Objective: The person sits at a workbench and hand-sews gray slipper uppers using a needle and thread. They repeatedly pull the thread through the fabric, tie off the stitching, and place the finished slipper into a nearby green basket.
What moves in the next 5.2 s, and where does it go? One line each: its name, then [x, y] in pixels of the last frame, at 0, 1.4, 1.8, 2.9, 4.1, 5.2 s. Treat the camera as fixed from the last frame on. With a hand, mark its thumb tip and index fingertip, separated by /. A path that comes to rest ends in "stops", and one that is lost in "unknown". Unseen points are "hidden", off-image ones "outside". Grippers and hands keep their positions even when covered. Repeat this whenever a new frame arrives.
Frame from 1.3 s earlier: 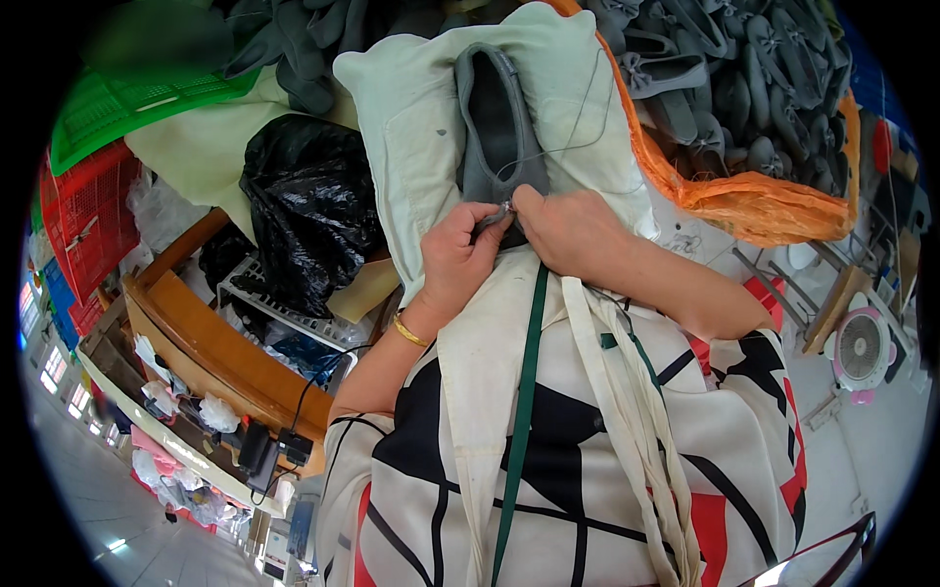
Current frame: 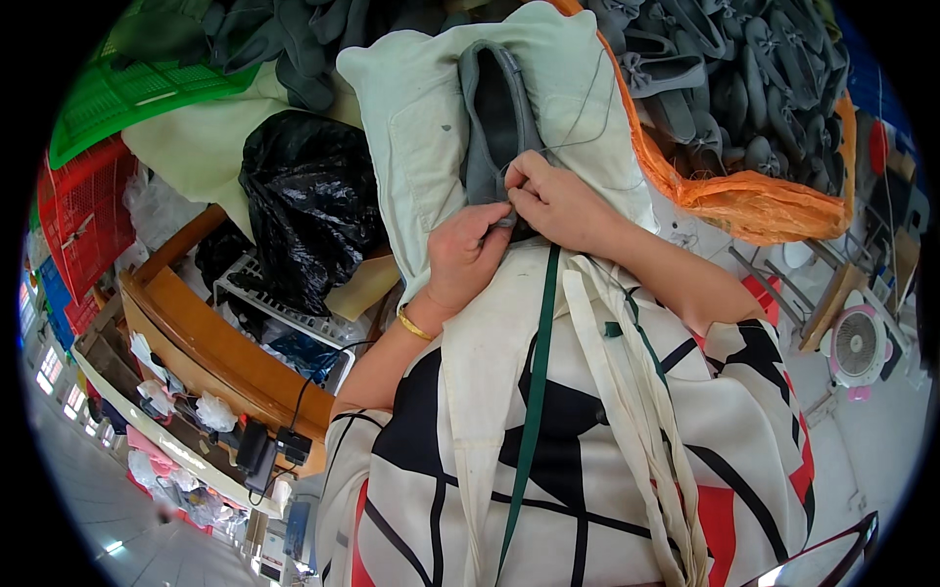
gray slipper with bow: [499, 139] [508, 141] [508, 140] [504, 143] [447, 181] [430, 178]
needle with gray thread: [507, 185] [790, 21] [685, 28] [504, 95] [539, 91] [422, 145]
left hand: [503, 229]/[505, 212] [508, 223]/[509, 209] [508, 220]/[508, 203] [494, 216]/[472, 219] [385, 135]/[368, 126] [418, 172]/[400, 169]

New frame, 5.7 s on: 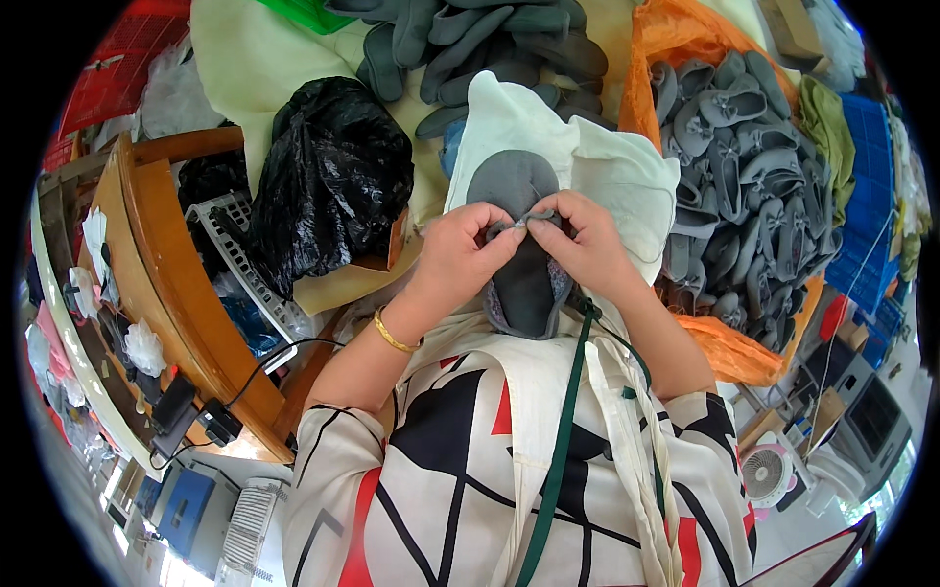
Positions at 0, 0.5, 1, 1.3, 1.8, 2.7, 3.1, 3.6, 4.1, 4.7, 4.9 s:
needle with gray thread: [526, 219] [593, 178] [602, 235] [608, 232] [675, 248] [519, 212] [514, 215] [520, 207] [516, 203] [518, 188] [510, 189]
left hand: [515, 234]/[507, 233] [509, 184]/[505, 199] [504, 185]/[490, 198] [505, 188]/[493, 180] [542, 219]/[511, 192] [499, 193]/[496, 196] [500, 192]/[497, 200] [498, 192]/[502, 194] [494, 187]/[501, 188] [503, 192]/[505, 194] [499, 195]/[499, 198]
right hand: [534, 229]/[535, 215] [597, 182]/[606, 195] [649, 219]/[643, 258] [658, 226]/[634, 234] [675, 269]/[682, 252] [539, 237]/[533, 231] [528, 227]/[528, 220] [536, 220]/[535, 214] [535, 215]/[534, 211] [534, 195]/[537, 190] [524, 198]/[528, 193]

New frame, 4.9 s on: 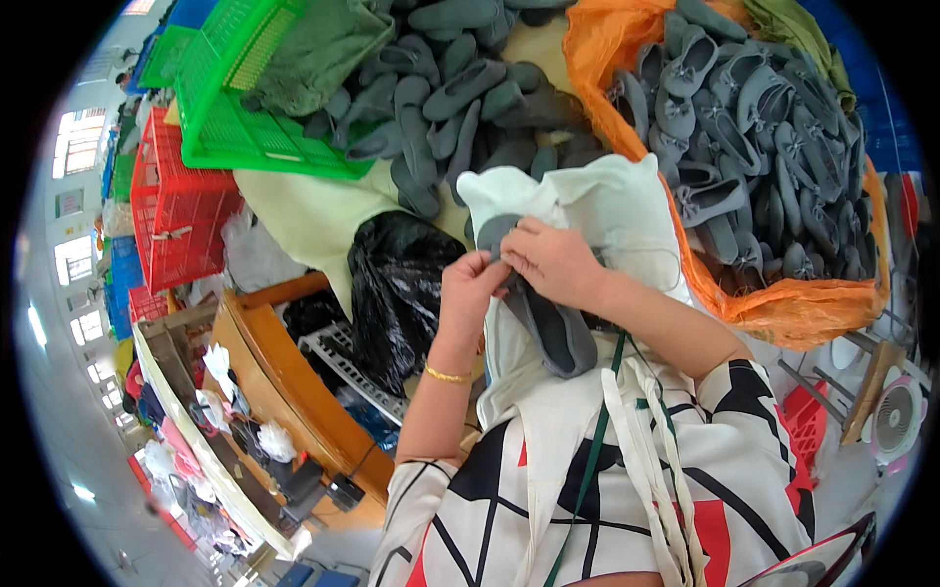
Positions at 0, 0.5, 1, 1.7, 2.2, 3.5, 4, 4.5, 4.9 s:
gray slipper with bow: [540, 305] [541, 292] [536, 295] [542, 297] [544, 307] [571, 332] [578, 326] [569, 334] [562, 326]
needle with gray thread: [499, 255] [588, 216] [767, 164] [558, 215] [519, 205] [623, 270] [741, 303] [589, 283] [579, 277]
left hand: [505, 262]/[508, 264] [514, 250]/[510, 263] [486, 250]/[490, 267] [535, 285]/[530, 258] [521, 274]/[508, 240] [587, 283]/[585, 284] [592, 291]/[588, 299] [583, 296]/[575, 305] [571, 275]/[566, 283]
right hand: [513, 257]/[515, 252] [595, 194]/[591, 207] [789, 152]/[788, 147] [561, 237]/[571, 232] [532, 187]/[526, 211] [628, 273]/[631, 267] [743, 307]/[744, 301] [604, 287]/[604, 283] [598, 276]/[594, 271]

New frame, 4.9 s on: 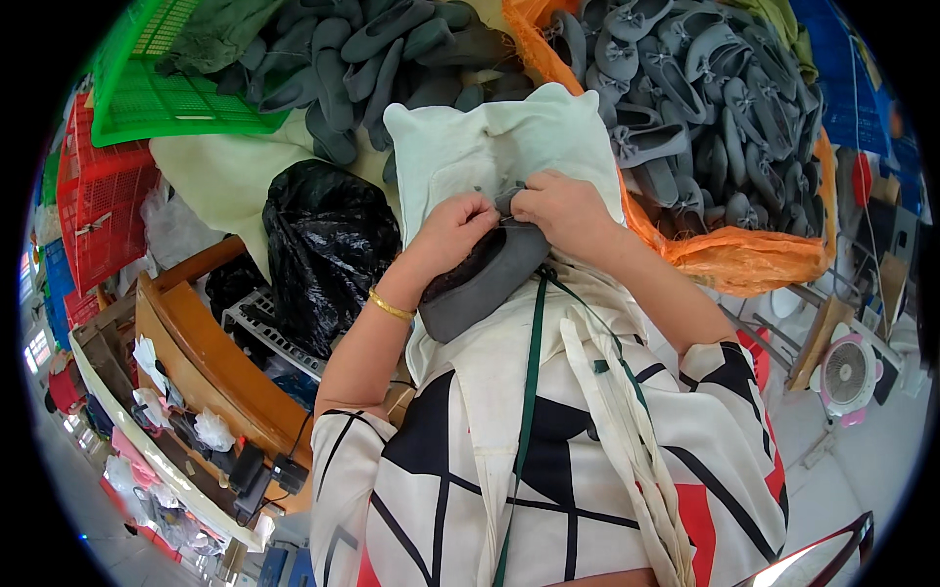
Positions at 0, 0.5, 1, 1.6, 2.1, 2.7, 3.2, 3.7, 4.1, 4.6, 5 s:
gray slipper with bow: [491, 271] [493, 270] [501, 263] [508, 260] [509, 260] [507, 261] [518, 264] [517, 267] [513, 269] [522, 255] [519, 256]
needle with gray thread: [507, 217] [507, 210] [712, 188] [740, 233] [742, 238] [720, 205] [544, 260] [519, 214] [507, 218] [816, 178] [806, 177]
left hand: [498, 216]/[493, 225] [503, 214]/[502, 221] [488, 216]/[488, 225] [487, 203]/[488, 213] [521, 214]/[489, 219] [513, 209]/[507, 187] [536, 229]/[531, 243] [512, 230]/[511, 235] [511, 226]/[512, 226] [515, 221]/[513, 218] [518, 216]/[513, 215]
right hand: [528, 215]/[524, 210] [515, 206]/[515, 202] [734, 180]/[733, 189] [760, 235]/[757, 236] [761, 236]/[756, 236] [730, 200]/[731, 191] [553, 266]/[556, 255] [543, 221]/[537, 213] [524, 213]/[522, 210] [833, 191]/[827, 189] [830, 190]/[825, 188]

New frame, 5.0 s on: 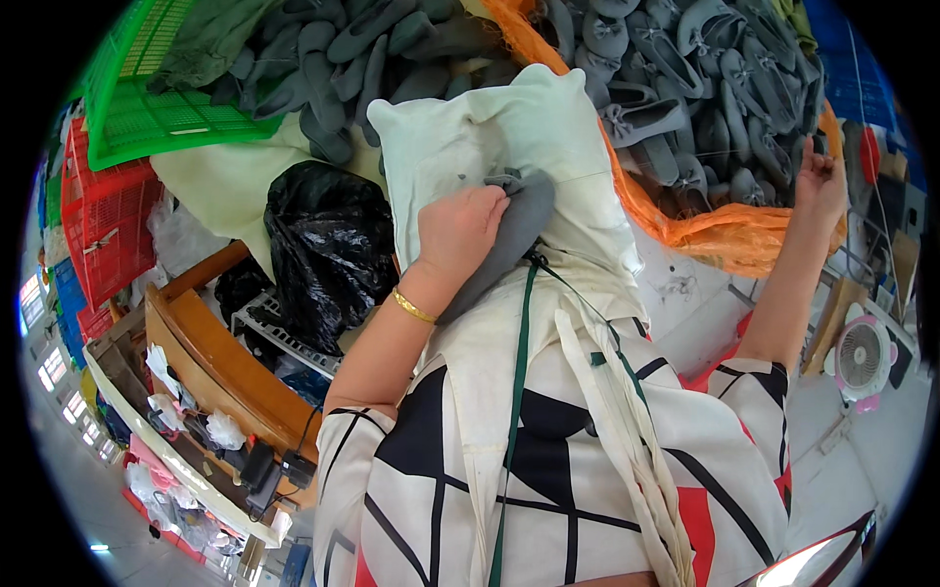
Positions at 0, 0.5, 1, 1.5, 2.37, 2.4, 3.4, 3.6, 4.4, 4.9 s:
gray slipper with bow: [507, 244] [511, 245] [499, 250] [503, 250] [495, 257] [495, 257] [515, 248] [520, 238] [497, 206] [668, 95]
needle with gray thread: [809, 147] [705, 154] [527, 191] hidden hidden hidden [594, 224] [622, 174] hidden hidden
small scissors on green ribbon: [536, 258] [536, 258] [536, 258] [544, 256] [516, 203] [516, 203] [543, 260] stops
left hand: [503, 203]/[498, 203] [509, 200]/[506, 201] [498, 193]/[500, 195] [498, 191]/[498, 194] [499, 195]/[497, 199] [500, 195]/[497, 199] [520, 258]/[514, 251] [523, 259]/[521, 243] [493, 232]/[498, 223] [483, 166]/[490, 157]

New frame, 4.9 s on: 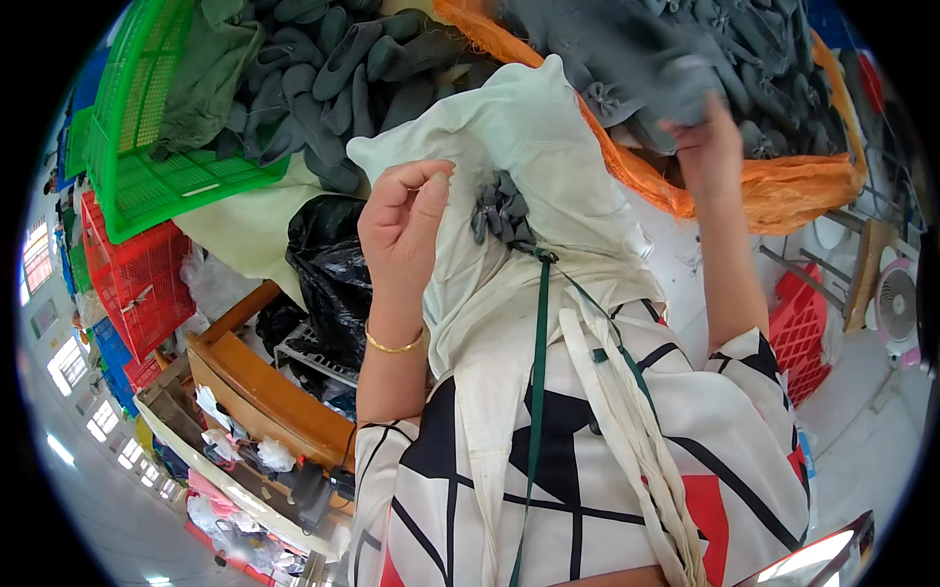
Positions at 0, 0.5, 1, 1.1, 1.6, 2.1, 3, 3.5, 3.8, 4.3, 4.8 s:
needle with gray thread: hidden [548, 164] [468, 182] [462, 187] [471, 247] [477, 261] [481, 267] [490, 264] [493, 266] [488, 270] [488, 283]
small gray fabric bow: [496, 203] [481, 206] [461, 217] [459, 223] [468, 261] [472, 271] [486, 283] [493, 276] [496, 278] [496, 285] [496, 294]
left hand: [445, 184]/[452, 173] [460, 211]/[457, 214] [441, 230]/[440, 217] [453, 239]/[451, 220] [454, 268]/[450, 248] [445, 273]/[450, 255] [474, 290]/[466, 270] [478, 289]/[472, 274] [482, 292]/[475, 276] [482, 295]/[476, 282] [486, 299]/[482, 288]
right hand: [701, 98]/[677, 95] [558, 164]/[552, 166] [473, 206]/[473, 204] [473, 214]/[471, 209] [494, 242]/[487, 239] [502, 258]/[486, 257] [495, 270]/[486, 270] [511, 273]/[496, 274] [517, 273]/[496, 275] [501, 279]/[496, 282] [486, 290]/[470, 267]

